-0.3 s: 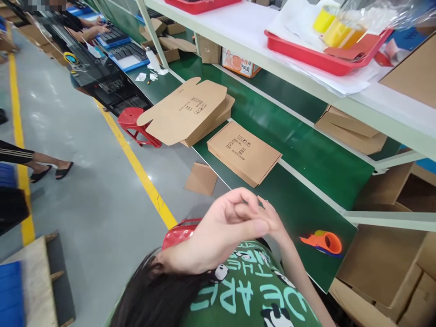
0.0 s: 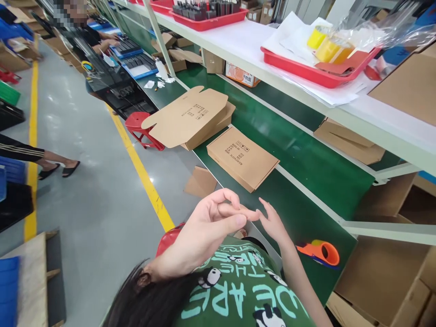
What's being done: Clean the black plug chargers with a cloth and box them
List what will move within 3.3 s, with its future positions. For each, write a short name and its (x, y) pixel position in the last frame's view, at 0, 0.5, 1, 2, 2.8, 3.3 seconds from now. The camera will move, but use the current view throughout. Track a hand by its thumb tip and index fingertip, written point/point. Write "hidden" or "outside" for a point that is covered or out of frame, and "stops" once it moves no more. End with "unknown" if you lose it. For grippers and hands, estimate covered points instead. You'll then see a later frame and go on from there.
flat printed cardboard box: (243, 157) (243, 157) (243, 157) (239, 153) (228, 157) (241, 151)
left hand: (248, 216)/(235, 213) (262, 220)/(262, 219) (399, 247)/(372, 255) (214, 144)/(211, 142) (210, 134)/(206, 140) (232, 117)/(227, 118)
right hand: (255, 210)/(258, 199) (270, 213)/(269, 203) (279, 214)/(277, 207) (236, 209)/(238, 210) (247, 190)/(249, 194) (257, 152)/(276, 149)

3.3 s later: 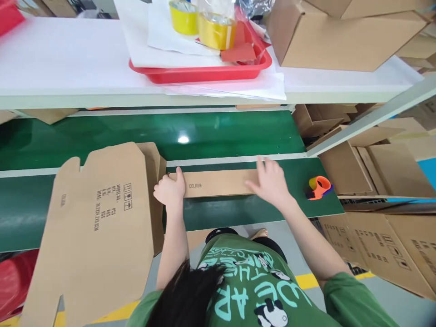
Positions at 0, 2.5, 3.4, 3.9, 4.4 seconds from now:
flat printed cardboard box: (218, 183) (393, 158) (363, 161) (358, 153) (334, 159)
right hand: (247, 181)/(255, 161) (425, 156)/outside (376, 155)/(390, 150) (360, 158)/(366, 152) (335, 170)/(334, 167)

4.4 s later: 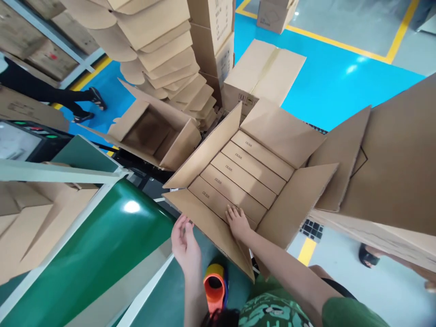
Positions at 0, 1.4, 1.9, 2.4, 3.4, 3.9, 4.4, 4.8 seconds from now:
flat printed cardboard box: (218, 202) hidden (232, 199) (232, 199) (232, 199) (232, 199) (232, 199) hidden
large cardboard shipping carton: (244, 182) (244, 182) (251, 188) (256, 193) (239, 208) (238, 195) (244, 187) (249, 168)

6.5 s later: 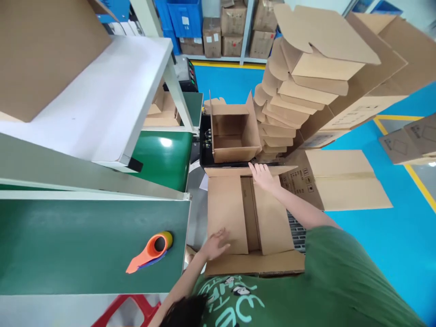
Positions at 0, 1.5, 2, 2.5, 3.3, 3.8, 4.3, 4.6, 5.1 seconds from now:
large cardboard shipping carton: (249, 215) (244, 210) (242, 207) (244, 204) (244, 216) (206, 247) stops
orange tape dispenser with yellow tape: (153, 250) (153, 250) (153, 250) (153, 250) (153, 250) (153, 250) (148, 278) outside outside
left hand: (228, 247)/(229, 236) (216, 248)/(215, 235) (217, 211)/(215, 203) (218, 211)/(215, 204) (194, 243)/(189, 231) (120, 272)/(121, 265) (80, 320)/(105, 301) outside unknown
right hand: (250, 177)/(250, 168) (248, 217)/(246, 208) (250, 206)/(250, 199) (242, 212)/(245, 203) (243, 214)/(247, 201) (164, 267)/(160, 250) (148, 291)/(146, 282) outside outside

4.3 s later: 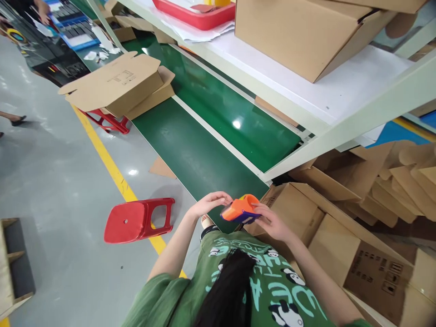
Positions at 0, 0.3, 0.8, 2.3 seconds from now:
orange tape dispenser with yellow tape: (241, 210) (264, 232) (295, 269) (279, 261)
left hand: (228, 198)/(231, 200) (254, 229)/(258, 219) (274, 272)/(285, 274) (271, 254)/(291, 265)
right hand: (255, 219)/(251, 212) (283, 244)/(276, 241) (313, 271)/(305, 272) (311, 297)/(294, 276)

